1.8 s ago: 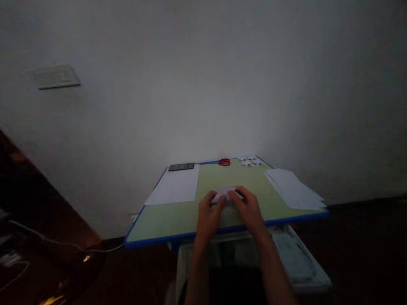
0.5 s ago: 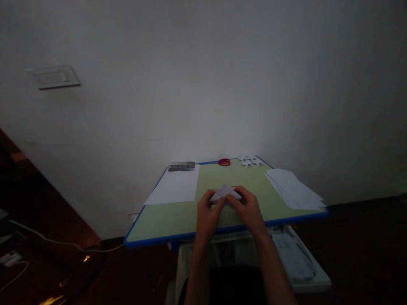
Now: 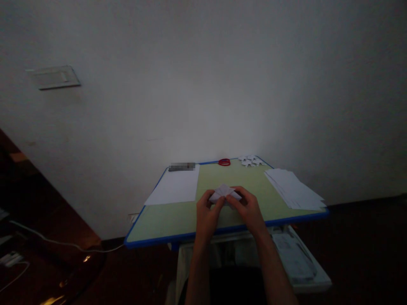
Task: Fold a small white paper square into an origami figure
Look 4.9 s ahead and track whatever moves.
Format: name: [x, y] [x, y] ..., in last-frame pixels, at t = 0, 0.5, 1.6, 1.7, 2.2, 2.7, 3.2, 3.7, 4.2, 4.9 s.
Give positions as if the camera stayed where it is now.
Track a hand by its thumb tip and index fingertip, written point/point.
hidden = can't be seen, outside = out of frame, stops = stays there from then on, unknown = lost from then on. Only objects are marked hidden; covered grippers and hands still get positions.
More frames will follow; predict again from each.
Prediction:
right hand: [226, 196]/[226, 192] [224, 198]/[224, 192] [227, 194]/[227, 197] [228, 193]/[229, 197] [228, 192]/[230, 200] [229, 192]/[232, 200] [230, 193]/[232, 201] [231, 193]/[232, 200] stops

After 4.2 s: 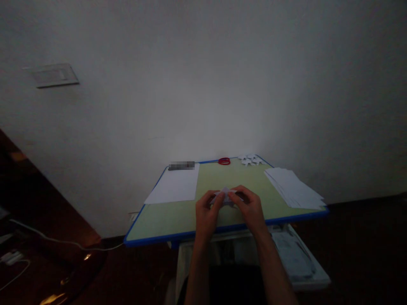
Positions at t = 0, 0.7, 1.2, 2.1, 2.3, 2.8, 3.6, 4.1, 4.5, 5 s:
left hand: [224, 194]/[225, 196] [223, 195]/[223, 198] [223, 194]/[224, 199] [226, 197]/[223, 196] [226, 196]/[222, 195] [228, 196]/[222, 189] [227, 196]/[221, 190] [219, 191]/[212, 184] [211, 188]/[211, 182] [220, 190]/[213, 184]
right hand: [230, 194]/[230, 195] [229, 194]/[230, 197] [231, 192]/[233, 199] [227, 194]/[227, 193] [227, 194]/[227, 194] [230, 190]/[232, 188] [229, 193]/[230, 190] [230, 192]/[231, 189] [232, 196]/[232, 194] [237, 190]/[234, 176]

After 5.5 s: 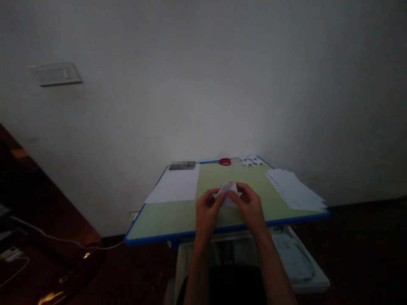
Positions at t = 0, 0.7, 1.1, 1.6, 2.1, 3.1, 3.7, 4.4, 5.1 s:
left hand: [226, 194]/[224, 192] [229, 195]/[227, 195] [228, 197]/[227, 196] [230, 196]/[226, 191] [226, 195]/[222, 192] [222, 193]/[221, 191] [224, 193]/[223, 192] [223, 193]/[224, 195] [227, 196]/[213, 180]
right hand: [230, 192]/[231, 186] [232, 191]/[231, 189] [232, 190]/[231, 188] [231, 192]/[227, 184] [234, 190]/[232, 185] [238, 191]/[231, 188] [230, 193]/[227, 188] [234, 191]/[238, 177] [233, 192]/[233, 182]

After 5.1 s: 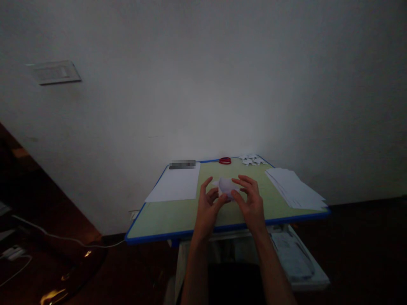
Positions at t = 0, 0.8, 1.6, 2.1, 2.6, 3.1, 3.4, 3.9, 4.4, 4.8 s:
folded white origami paper: [226, 188] [223, 185] [216, 182] [217, 181] [218, 183] [219, 183] [219, 183] [218, 183] [223, 185] [230, 182]
left hand: [227, 195]/[213, 179] [224, 194]/[223, 187] [213, 187]/[209, 178] [213, 189]/[209, 183] [215, 190]/[209, 186] [219, 191]/[212, 185] [220, 192]/[212, 185] [217, 191]/[210, 184] [222, 192]/[207, 179] [224, 191]/[219, 182]
right hand: [233, 190]/[233, 181] [220, 200]/[220, 192] [223, 194]/[219, 192] [225, 192]/[223, 186] [225, 193]/[224, 194] [227, 191]/[225, 191] [226, 191]/[227, 191] [225, 193]/[225, 194] [225, 196]/[232, 179] [231, 190]/[234, 187]

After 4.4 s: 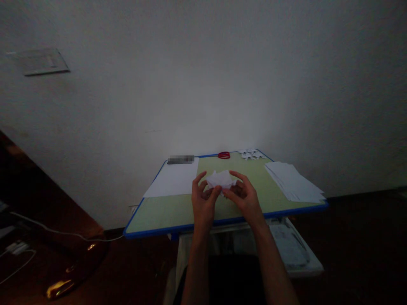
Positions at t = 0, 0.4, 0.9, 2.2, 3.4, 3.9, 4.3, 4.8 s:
folded white origami paper: [221, 180] [229, 176] [226, 177] [233, 182] [229, 188] stops
left hand: [221, 186]/[205, 173] [223, 185]/[217, 176] [226, 187]/[226, 187] [227, 191]/[228, 184] [225, 187]/[223, 180] [223, 186]/[222, 181] [225, 187]/[223, 181] [226, 190]/[225, 183]
right hand: [223, 190]/[230, 173] [230, 184]/[233, 181] [229, 184]/[229, 184] [235, 182]/[241, 169] [236, 183]/[235, 178] [239, 182]/[234, 179] [238, 182]/[232, 180] [233, 182]/[237, 177]

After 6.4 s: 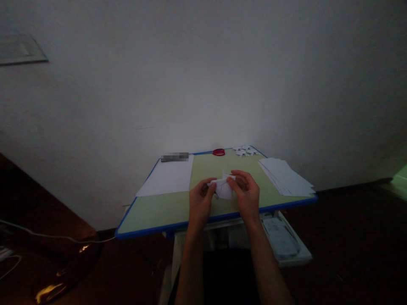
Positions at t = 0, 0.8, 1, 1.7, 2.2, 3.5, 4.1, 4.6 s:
right hand: [229, 178]/[232, 173] [229, 178]/[232, 174] [229, 179]/[232, 174] [229, 178]/[232, 174] [229, 178]/[230, 173] [232, 176]/[228, 179] [225, 180]/[226, 182] [223, 183]/[229, 174]

